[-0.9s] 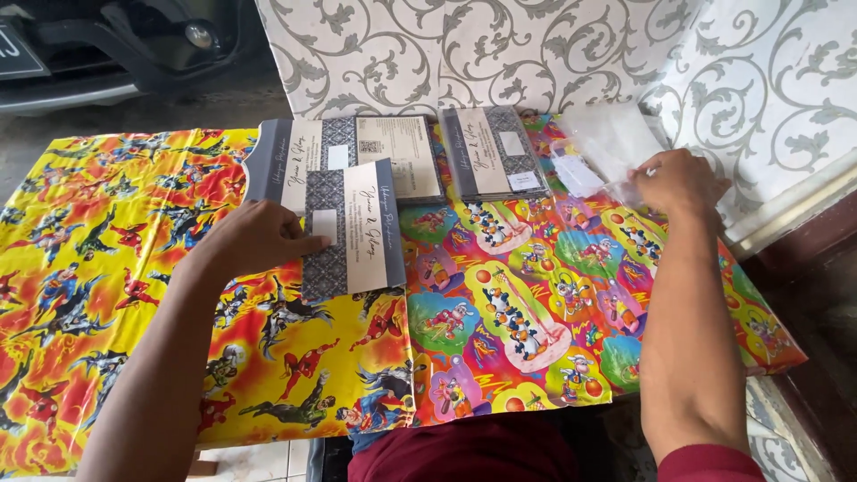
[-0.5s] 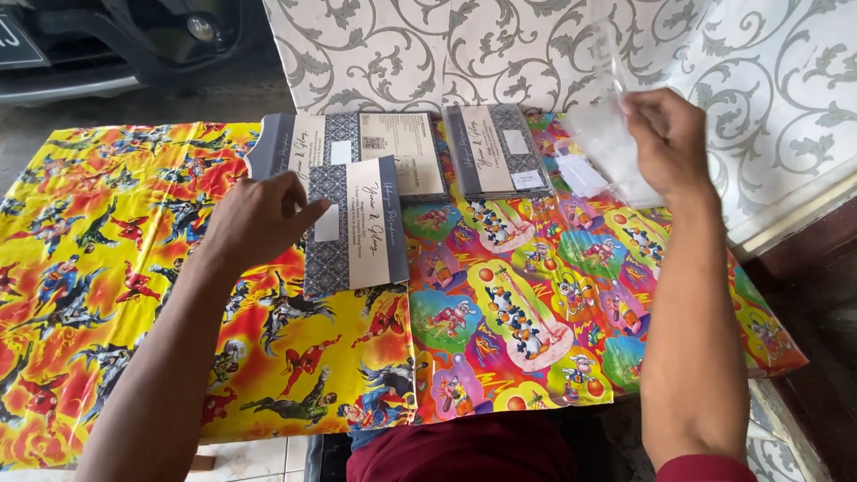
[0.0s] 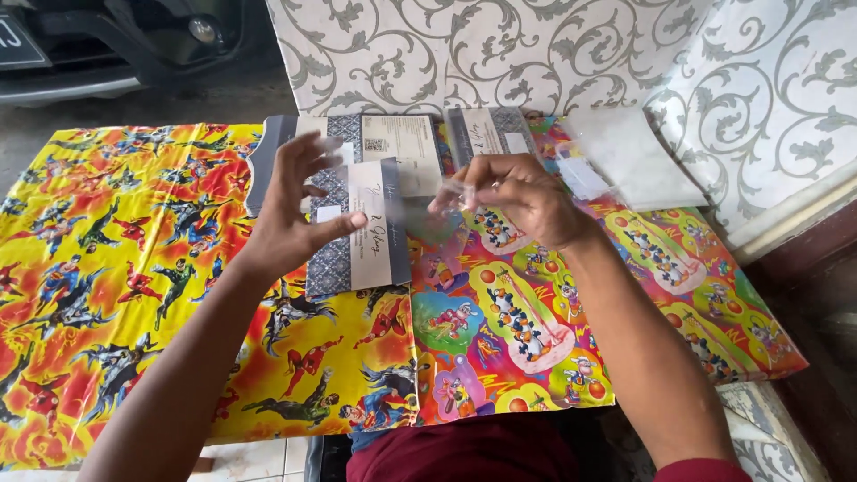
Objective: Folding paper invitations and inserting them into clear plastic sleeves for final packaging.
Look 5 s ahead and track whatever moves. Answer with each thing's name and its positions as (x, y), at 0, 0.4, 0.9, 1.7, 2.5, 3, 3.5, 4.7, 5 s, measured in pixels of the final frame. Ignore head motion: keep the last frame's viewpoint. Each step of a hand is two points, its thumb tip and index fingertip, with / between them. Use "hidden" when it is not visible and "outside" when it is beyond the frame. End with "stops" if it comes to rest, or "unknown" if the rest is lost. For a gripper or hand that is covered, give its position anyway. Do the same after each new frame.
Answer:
clear plastic sleeve: (399, 208) (396, 220) (378, 179) (381, 177) (382, 161) (363, 169) (366, 173) (330, 193) (308, 190)
left hand: (370, 222)/(320, 138) (361, 203)/(351, 195) (332, 179)/(316, 182) (289, 156)/(310, 171) (279, 150)/(298, 160) (289, 164)/(309, 177) (294, 160)/(314, 171) (373, 114)/(347, 114) (349, 118)/(325, 144)
right hand: (479, 195)/(467, 210) (536, 124)/(459, 181) (456, 165)/(457, 173) (457, 164)/(459, 170) (474, 146)/(481, 148) (381, 241)/(389, 222) (390, 208)/(389, 213) (417, 188)/(415, 174) (399, 208)/(400, 187)

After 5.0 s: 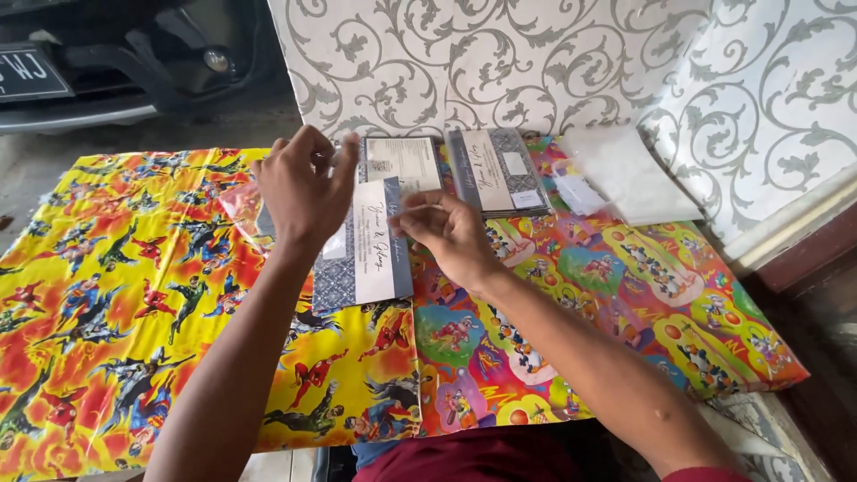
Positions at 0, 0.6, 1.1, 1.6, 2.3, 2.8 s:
clear plastic sleeve: (315, 208) (307, 213) (310, 222) (315, 233) stops
left hand: (354, 141)/(332, 165) (336, 149)/(328, 139) (335, 151)/(339, 125) (362, 159)/(366, 148) (354, 171)/(363, 159) (338, 177)/(357, 155)

